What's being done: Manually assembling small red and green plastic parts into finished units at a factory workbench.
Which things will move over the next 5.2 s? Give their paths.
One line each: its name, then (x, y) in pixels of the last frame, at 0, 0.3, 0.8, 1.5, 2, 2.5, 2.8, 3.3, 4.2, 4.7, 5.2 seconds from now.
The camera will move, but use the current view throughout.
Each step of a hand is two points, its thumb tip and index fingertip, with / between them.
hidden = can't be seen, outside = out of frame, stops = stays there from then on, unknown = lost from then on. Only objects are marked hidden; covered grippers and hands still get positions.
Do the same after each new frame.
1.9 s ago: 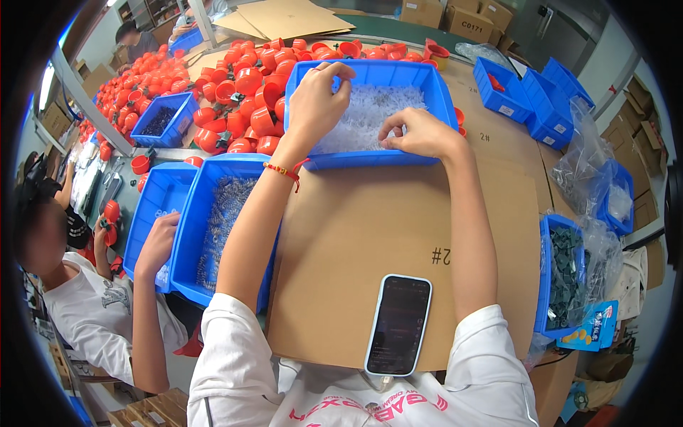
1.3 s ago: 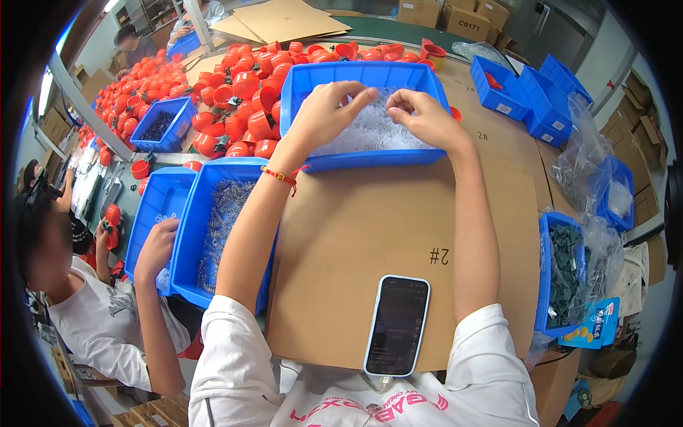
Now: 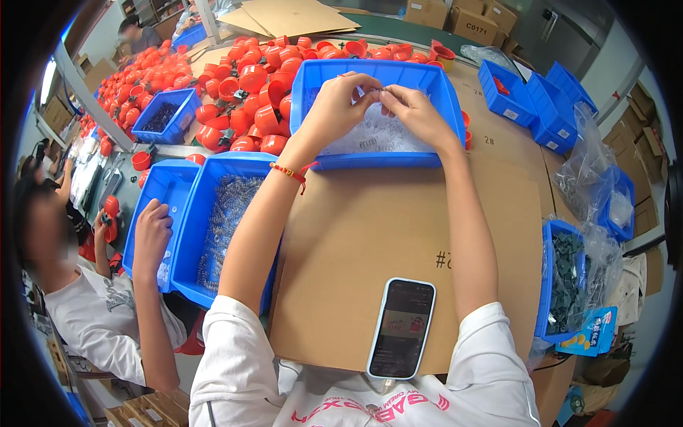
left hand: (378, 97)/(378, 87) (375, 96)/(373, 85) (374, 89)/(371, 82) (374, 86)/(370, 91) (363, 79)/(360, 102) (368, 79)/(360, 95) (361, 74)/(354, 88) (364, 76)/(359, 89) (370, 78)/(367, 88) (370, 77)/(364, 85) (377, 84)/(372, 90)
right hand: (380, 94)/(376, 102) (379, 89)/(377, 92) (385, 88)/(380, 83) (378, 80)/(380, 97) (383, 81)/(387, 81) (388, 73)/(388, 102) (385, 73)/(382, 88) (381, 77)/(378, 100) (388, 81)/(379, 74) (384, 70)/(370, 95) (396, 70)/(391, 91)

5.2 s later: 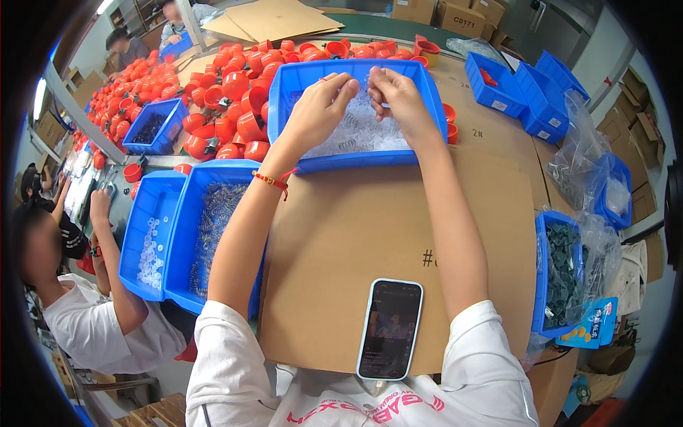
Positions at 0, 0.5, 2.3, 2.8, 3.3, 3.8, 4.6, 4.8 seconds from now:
left hand: (353, 83)/(349, 90) (332, 89)/(329, 76) (350, 90)/(353, 90) (350, 81)/(345, 71) (361, 97)/(356, 86) (359, 93)/(354, 91) (358, 88)/(355, 83) (355, 83)/(353, 86)
right hand: (371, 68)/(368, 89) (368, 100)/(362, 86) (363, 84)/(364, 91) (378, 81)/(374, 79) (366, 84)/(371, 102) (366, 79)/(368, 98) (376, 66)/(373, 90) (376, 65)/(373, 85)

